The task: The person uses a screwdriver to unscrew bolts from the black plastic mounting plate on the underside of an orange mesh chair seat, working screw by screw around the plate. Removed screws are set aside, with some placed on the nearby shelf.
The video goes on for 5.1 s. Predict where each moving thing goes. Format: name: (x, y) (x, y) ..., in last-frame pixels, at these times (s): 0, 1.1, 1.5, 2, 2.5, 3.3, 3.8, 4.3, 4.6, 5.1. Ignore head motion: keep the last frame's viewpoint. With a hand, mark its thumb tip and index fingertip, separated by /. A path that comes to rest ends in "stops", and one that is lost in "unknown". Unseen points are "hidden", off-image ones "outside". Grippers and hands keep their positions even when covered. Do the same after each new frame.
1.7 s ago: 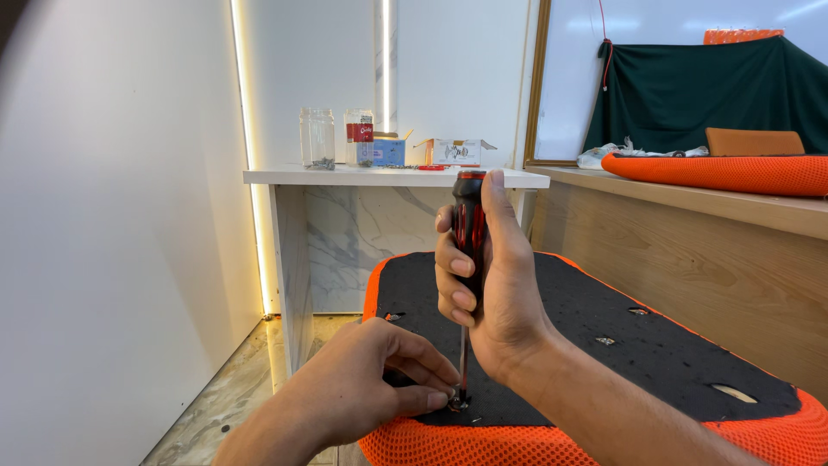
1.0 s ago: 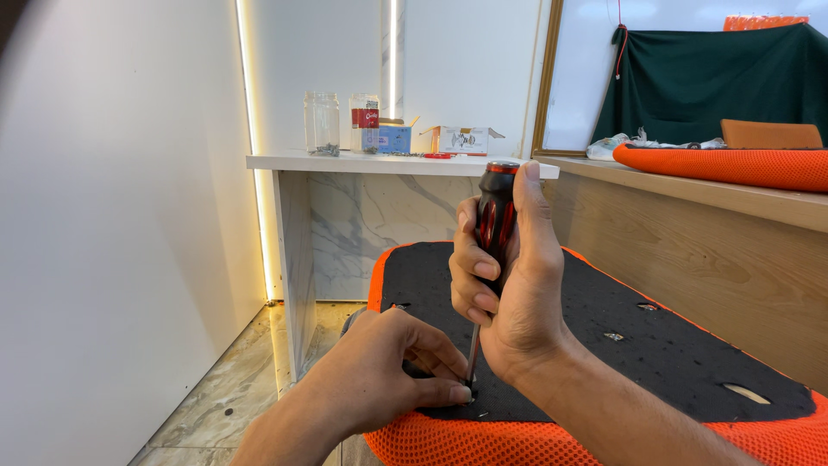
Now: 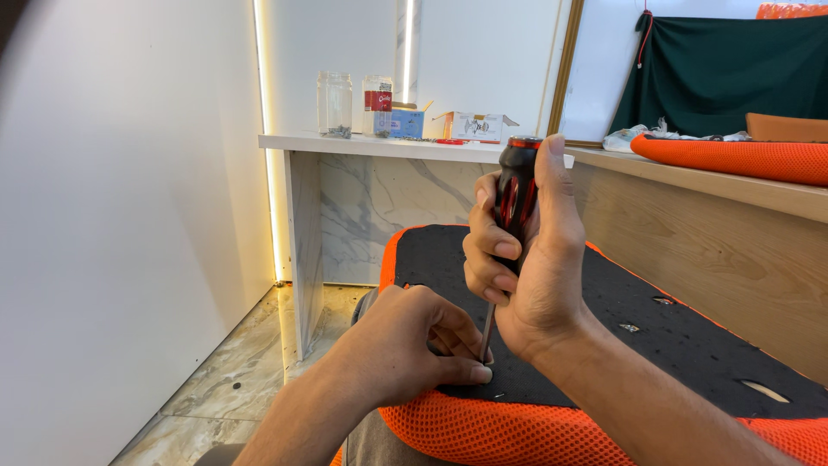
red and black screwdriver: (506, 237) (502, 237) (501, 239) (509, 236) (512, 235) (489, 238) (537, 241) (657, 284) (683, 307) (690, 312)
orange mesh chair seat with black underside: (595, 326) (595, 326) (595, 326) (595, 326) (595, 326) (595, 326) (595, 326) (560, 319) (554, 322) (544, 323)
left hand: (484, 378)/(476, 363) (483, 379)/(468, 365) (481, 374)/(468, 365) (485, 369)/(473, 359) (485, 373)/(469, 359) (486, 381)/(465, 368) (491, 375)/(456, 327) (487, 362)/(404, 311) (482, 347)/(404, 305) (449, 297)/(392, 271)
right hand: (573, 139)/(486, 212) (556, 154)/(484, 193) (540, 174)/(472, 181) (554, 175)/(485, 174) (568, 169)/(487, 182) (543, 162)/(465, 200) (579, 172)/(528, 191) (620, 256)/(626, 268) (644, 284)/(650, 303) (640, 275)/(658, 305)

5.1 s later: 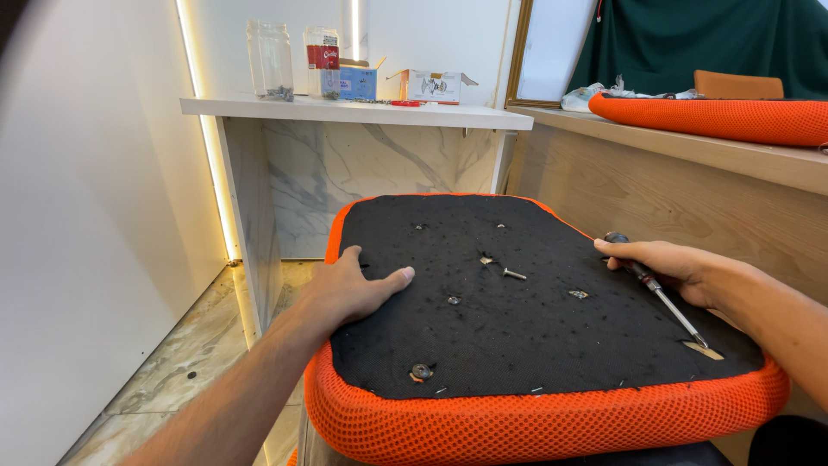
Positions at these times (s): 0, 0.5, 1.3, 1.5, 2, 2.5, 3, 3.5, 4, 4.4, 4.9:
red and black screwdriver: (646, 278) (659, 289) (594, 249) (599, 242) (589, 177) (532, 153) (524, 161) (515, 168) (510, 170) (525, 174) (524, 174)
orange mesh chair seat with black underside: (505, 298) (497, 297) (505, 278) (486, 287) stops
left hand: (409, 276)/(351, 252) (388, 256)/(369, 244) (527, 226)/(508, 209) (525, 230)/(510, 220) (523, 236)/(505, 224) (512, 234)/(503, 229) (509, 233)/(502, 224) (507, 239)/(501, 230) stops
right hand: (599, 244)/(616, 273) (614, 247)/(625, 281) (544, 206)/(540, 239) (565, 192)/(548, 221) (595, 141)/(590, 142) (544, 110)/(530, 121) (537, 119)/(523, 137) (535, 125)/(518, 148) (529, 132)/(506, 151) (554, 149)/(522, 167) (543, 163)/(519, 178)

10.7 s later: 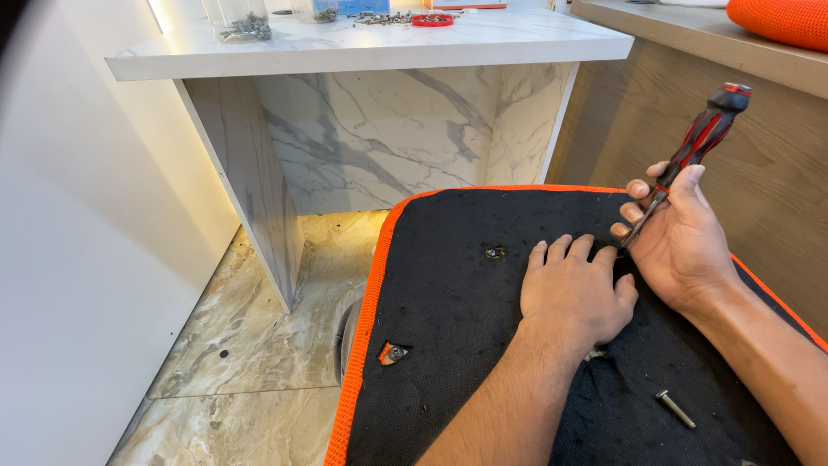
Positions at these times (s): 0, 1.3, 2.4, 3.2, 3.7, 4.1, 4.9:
right hand: (700, 162)/(655, 171) (681, 165)/(662, 170) (720, 159)/(672, 172) (677, 162)/(660, 179) (712, 156)/(658, 168) (714, 159)/(656, 173) (715, 160)/(662, 177)

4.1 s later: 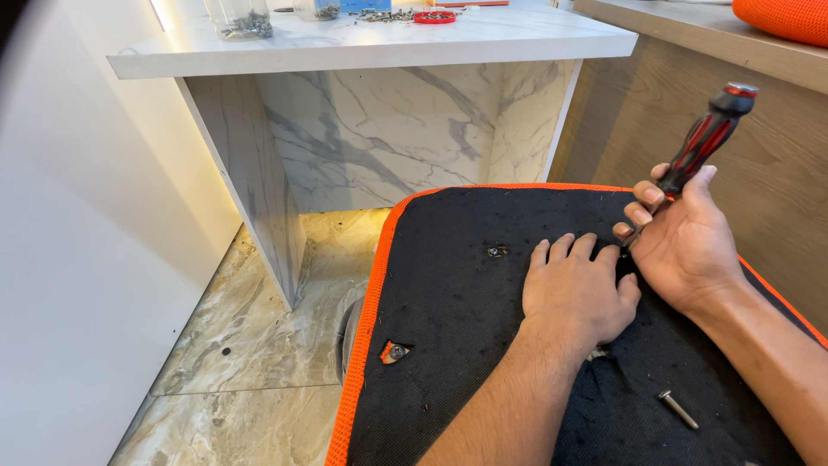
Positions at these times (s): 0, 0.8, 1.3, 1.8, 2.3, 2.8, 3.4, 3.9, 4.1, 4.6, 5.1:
red and black screwdriver: (683, 166) (685, 165) (682, 156) (696, 151) (687, 155) (677, 152) (666, 148) (669, 148) (678, 151) (673, 150) (671, 152)
left hand: (634, 280)/(610, 245) (633, 279)/(610, 244) (632, 276)/(610, 240) (655, 263)/(634, 249) (644, 253)/(627, 246) (626, 249)/(612, 244) (626, 248)/(612, 246) (625, 250)/(610, 241) (630, 253)/(614, 242) (632, 255)/(615, 245) (633, 258)/(618, 248)
right hand: (719, 157)/(661, 172) (721, 158)/(666, 175) (700, 163)/(658, 170) (714, 140)/(671, 145) (743, 117)/(675, 141) (734, 113)/(668, 136) (720, 109)/(655, 138) (732, 115)/(664, 142) (739, 111)/(666, 143) (730, 115)/(667, 141) (725, 121)/(666, 147)

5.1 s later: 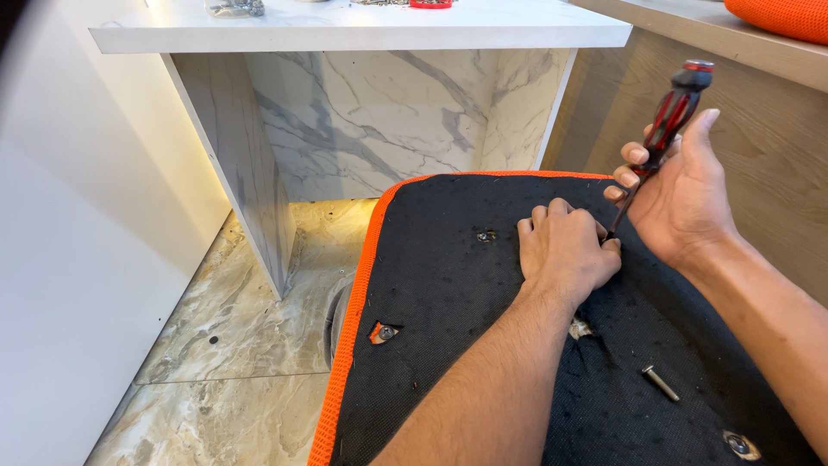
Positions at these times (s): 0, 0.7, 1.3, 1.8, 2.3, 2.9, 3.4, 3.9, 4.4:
right hand: (710, 112)/(652, 137) (718, 112)/(651, 136) (718, 113)/(654, 136) (718, 111)/(658, 133) (721, 107)/(650, 132) (721, 108)/(656, 133) (732, 110)/(661, 133) stops

